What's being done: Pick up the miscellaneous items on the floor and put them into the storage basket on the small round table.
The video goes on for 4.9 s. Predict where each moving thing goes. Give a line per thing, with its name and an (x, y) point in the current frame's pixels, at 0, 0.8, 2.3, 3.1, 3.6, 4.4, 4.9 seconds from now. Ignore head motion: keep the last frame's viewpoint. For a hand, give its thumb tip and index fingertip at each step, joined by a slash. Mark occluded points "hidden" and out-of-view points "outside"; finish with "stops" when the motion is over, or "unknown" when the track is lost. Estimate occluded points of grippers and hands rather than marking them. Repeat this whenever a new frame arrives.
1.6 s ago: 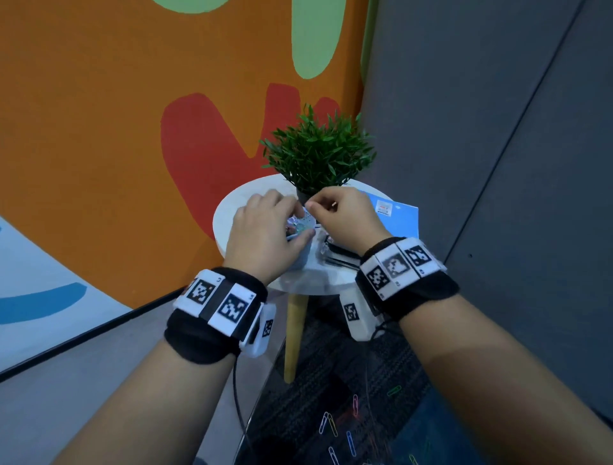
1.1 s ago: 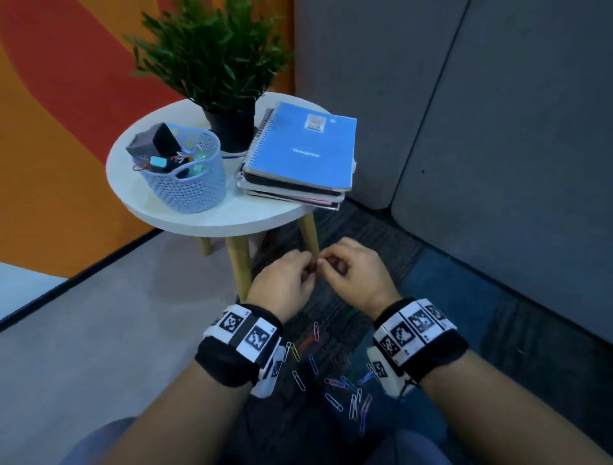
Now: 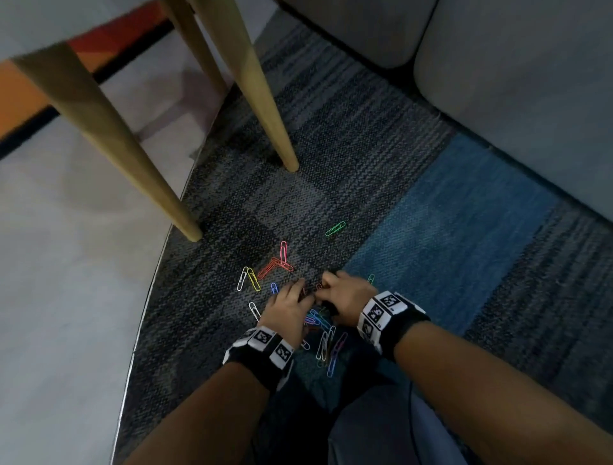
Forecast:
left hand: (308, 327)/(315, 292) (299, 316)/(299, 309) unknown
right hand: (332, 318)/(317, 297) (331, 311)/(328, 308) unknown

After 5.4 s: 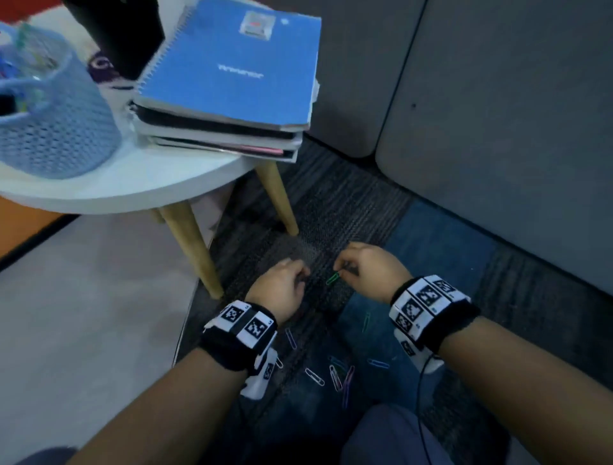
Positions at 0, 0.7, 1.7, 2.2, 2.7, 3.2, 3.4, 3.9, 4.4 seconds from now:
bunch of orange, white and yellow paper clips: (272, 327) (294, 314) (279, 333) (278, 349) (284, 359) (283, 330) (280, 305) (189, 204) outside
left hand: (304, 279)/(309, 274) (292, 313)/(296, 284) (274, 346)/(281, 332) (280, 365)/(272, 332) (269, 365)/(278, 352) (273, 332)/(274, 334) (272, 307)/(271, 309) (182, 209)/(171, 210) outside
right hand: (340, 270)/(335, 271) (337, 287)/(329, 266) (310, 328)/(307, 331) (303, 339)/(283, 323) (301, 339)/(295, 337) (300, 324)/(299, 320) (290, 307)/(291, 305) (198, 218)/(206, 212) outside

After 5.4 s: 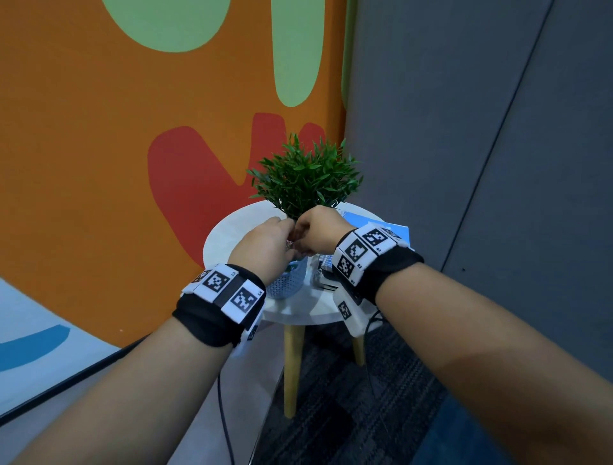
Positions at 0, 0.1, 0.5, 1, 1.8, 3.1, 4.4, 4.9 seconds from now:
bunch of orange, white and yellow paper clips: (291, 242) (292, 241) (284, 254) (287, 246) (289, 252) stops
left hand: (299, 247)/(293, 237) (302, 248)/(293, 237) (292, 267)/(276, 255) (281, 250)/(278, 243) (390, 343)/(393, 335) outside outside outside
right hand: (299, 248)/(296, 242) (301, 248)/(296, 241) (296, 245)/(295, 245) (286, 249)/(292, 238) (403, 341)/(392, 334) outside outside outside

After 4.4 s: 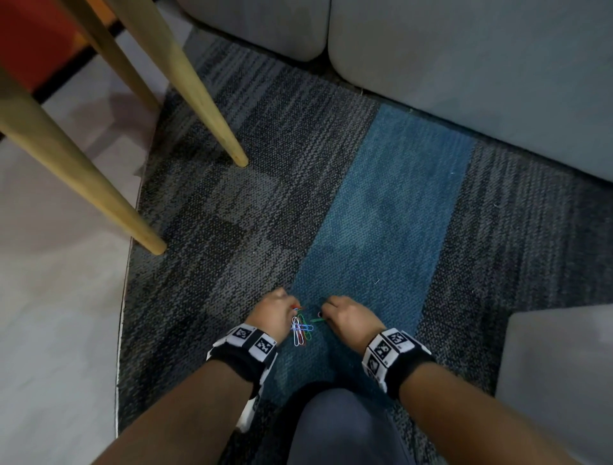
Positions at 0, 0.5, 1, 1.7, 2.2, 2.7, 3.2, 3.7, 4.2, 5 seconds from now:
green and pink paper clips: (315, 318) (315, 297) (283, 171) hidden hidden hidden hidden hidden hidden hidden
bunch of white, green and blue paper clips: (301, 330) (301, 330) (301, 330) (301, 330) (301, 330) (301, 330) (301, 330) (301, 330) (301, 330) (284, 321)
left hand: (293, 308)/(297, 303) (289, 288)/(294, 285) (262, 176)/(270, 166) unknown
right hand: (328, 317)/(328, 316) (331, 300)/(328, 296) (291, 181)/(295, 177) unknown

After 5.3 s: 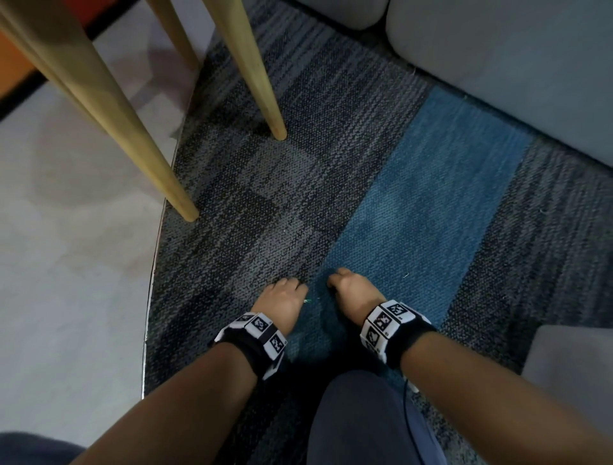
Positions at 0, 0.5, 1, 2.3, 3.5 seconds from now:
bunch of white, green and blue paper clips: (306, 300) (292, 292) (288, 200) hidden hidden
left hand: (296, 295)/(305, 287) (287, 288)/(287, 291) (285, 197)/(285, 198) unknown
right hand: (341, 289)/(330, 284) (345, 283)/(331, 279) (343, 209)/(328, 206) unknown

